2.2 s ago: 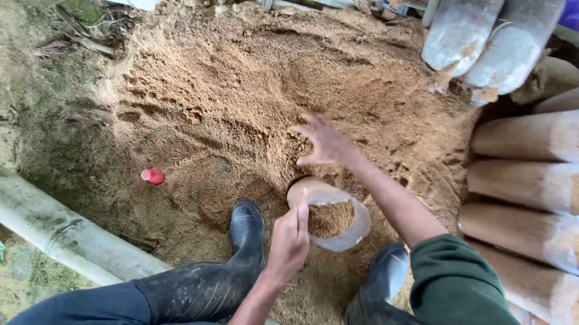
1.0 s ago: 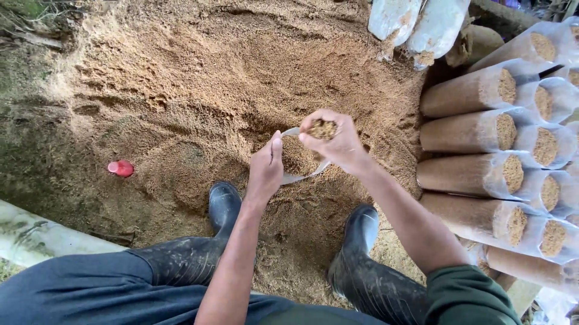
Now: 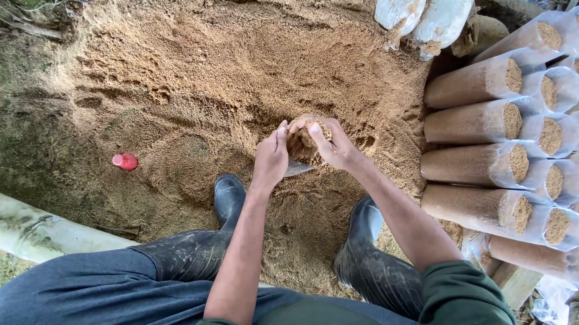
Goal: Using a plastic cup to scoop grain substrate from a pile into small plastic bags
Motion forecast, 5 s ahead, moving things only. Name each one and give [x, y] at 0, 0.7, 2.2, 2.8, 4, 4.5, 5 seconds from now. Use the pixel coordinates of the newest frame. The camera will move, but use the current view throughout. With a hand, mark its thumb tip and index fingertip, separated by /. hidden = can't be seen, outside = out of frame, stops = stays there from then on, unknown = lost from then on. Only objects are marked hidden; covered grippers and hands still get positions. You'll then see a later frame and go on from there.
clear plastic bag of grain substrate: [301, 153] [301, 145] [294, 152] [290, 142] [295, 153] [300, 154] [334, 177]
left hand: [285, 132]/[290, 124] [268, 125]/[274, 121] [270, 131]/[271, 115] [259, 135]/[263, 121] [269, 136]/[274, 123] [279, 146]/[281, 148] [314, 158]/[313, 169]
right hand: [308, 126]/[296, 134] [331, 157]/[339, 123] [282, 142]/[282, 132] [329, 130]/[335, 116] [293, 143]/[284, 129] [326, 150]/[329, 162] [364, 169]/[358, 188]

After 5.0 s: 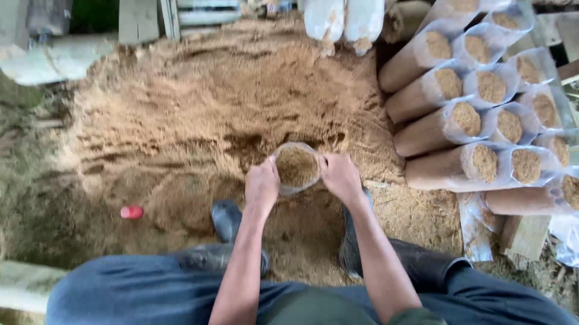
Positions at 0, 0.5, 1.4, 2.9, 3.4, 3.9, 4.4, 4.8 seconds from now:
clear plastic bag of grain substrate: [296, 167] [303, 161] [309, 145] [307, 147] [310, 152] [303, 153] stops
left hand: [271, 155]/[277, 165] [278, 151]/[280, 163] [294, 148]/[296, 160] [283, 146]/[284, 152] [285, 143]/[288, 147] [287, 142]/[288, 141] [284, 145]/[288, 144] [273, 148]/[277, 148]
right hand: [320, 153]/[321, 171] [327, 155]/[324, 171] [320, 192]/[327, 205] [268, 180]/[269, 178] [344, 153]/[349, 154] [303, 129]/[307, 127] [299, 134]/[289, 143] [322, 118]/[316, 119]

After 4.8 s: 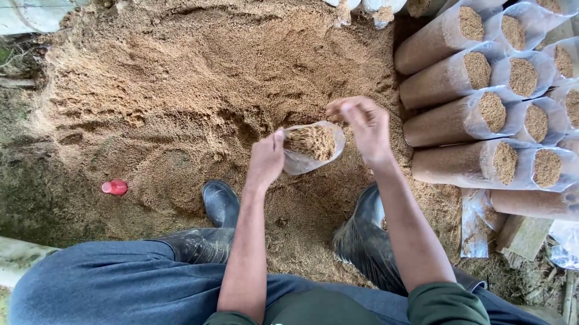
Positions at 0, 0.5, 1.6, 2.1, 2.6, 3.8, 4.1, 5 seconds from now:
clear plastic bag of grain substrate: [311, 147] [289, 139] [304, 132] [300, 135] [300, 128] [305, 128] [305, 139] [306, 143]
left hand: [280, 137]/[284, 136] [260, 139]/[265, 135] [277, 128]/[286, 132] [274, 128]/[288, 134] [279, 125]/[288, 123] [277, 125]/[285, 125] [276, 137]/[283, 133] [279, 142]/[282, 141]
right hand: [342, 107]/[333, 108] [323, 141]/[332, 123] [332, 72]/[324, 80] [310, 120]/[303, 119] [262, 188]/[259, 183] [283, 179]/[285, 175] [355, 137]/[352, 136] [363, 93]/[356, 106]

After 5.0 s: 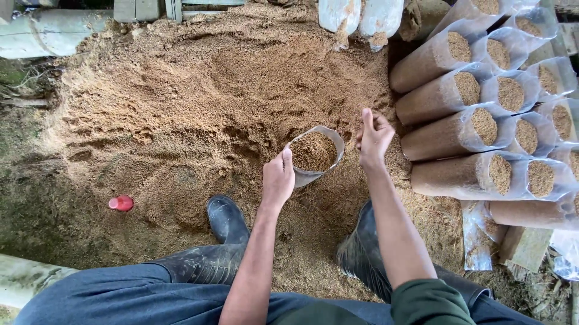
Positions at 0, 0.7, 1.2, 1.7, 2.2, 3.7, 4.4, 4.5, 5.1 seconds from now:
clear plastic bag of grain substrate: [314, 154] [317, 157] [333, 162] [333, 175] [331, 175] [330, 170] [318, 167] [323, 169] [333, 166]
left hand: [289, 153]/[291, 153] [295, 159]/[296, 160] [306, 153]/[305, 162] [312, 170]/[309, 164] [309, 164]/[307, 165] [307, 158]/[305, 154] [293, 163]/[293, 162] [294, 164]/[296, 162] [308, 161]/[307, 158]
right hand: [366, 108]/[359, 120] [338, 151]/[342, 167] [359, 167]/[353, 186] [355, 181]/[351, 189] [356, 175]/[351, 193] [361, 164]/[354, 180] [344, 170]/[341, 186] [350, 168]/[344, 184] [361, 168]/[354, 188]

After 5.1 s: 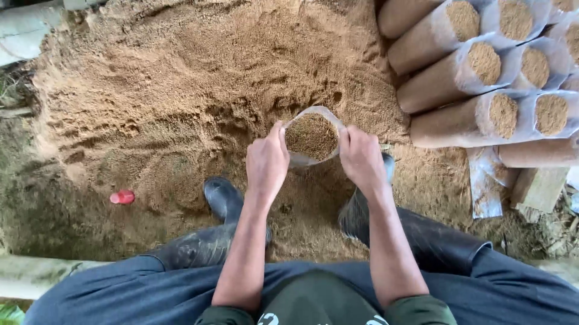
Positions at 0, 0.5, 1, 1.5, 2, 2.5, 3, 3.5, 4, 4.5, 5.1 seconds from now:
clear plastic bag of grain substrate: [311, 136] [310, 134] [314, 133] [310, 139] [306, 136] [293, 144] [292, 144] [299, 138] [302, 140] [306, 139] [308, 123]
left hand: [282, 136]/[284, 132] [282, 138]/[284, 135] [284, 134]/[283, 126] [284, 138]/[287, 133] [277, 137]/[278, 130] [263, 141]/[268, 141] [262, 140]/[267, 139] [268, 136]/[272, 129] [277, 136]/[284, 130] [281, 135]/[284, 129] [281, 114]/[283, 114]
right hand: [340, 134]/[337, 156] [340, 135]/[335, 154] [347, 128]/[340, 148] [336, 135]/[335, 153] [337, 133]/[333, 153] [320, 145]/[319, 161] [319, 143]/[316, 162] [336, 135]/[329, 152] [332, 134]/[325, 153] [333, 131]/[332, 149] [359, 118]/[345, 131]

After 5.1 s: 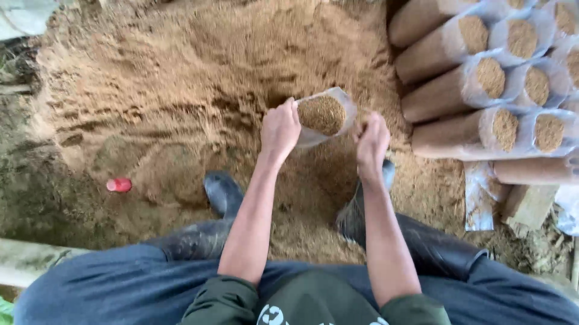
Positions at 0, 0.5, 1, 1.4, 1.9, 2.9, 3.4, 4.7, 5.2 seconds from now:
clear plastic bag of grain substrate: [321, 116] [321, 101] [313, 90] [315, 86] [319, 86] [315, 118] [312, 119] [312, 106] [317, 103]
left hand: [295, 105]/[296, 106] [299, 102]/[306, 115] [301, 90]/[303, 104] [303, 79]/[303, 88] [304, 81]/[302, 107] [286, 114]/[286, 115] [293, 107]/[292, 123] [281, 108]/[285, 111] [291, 97]/[294, 111]
right hand: [372, 115]/[357, 127] [248, 157]/[261, 127] [221, 120]/[226, 86] [208, 120]/[214, 83] [230, 132]/[235, 110] [354, 127]/[361, 125] [307, 98]/[312, 90] [310, 76]/[332, 47] [313, 75]/[317, 65]

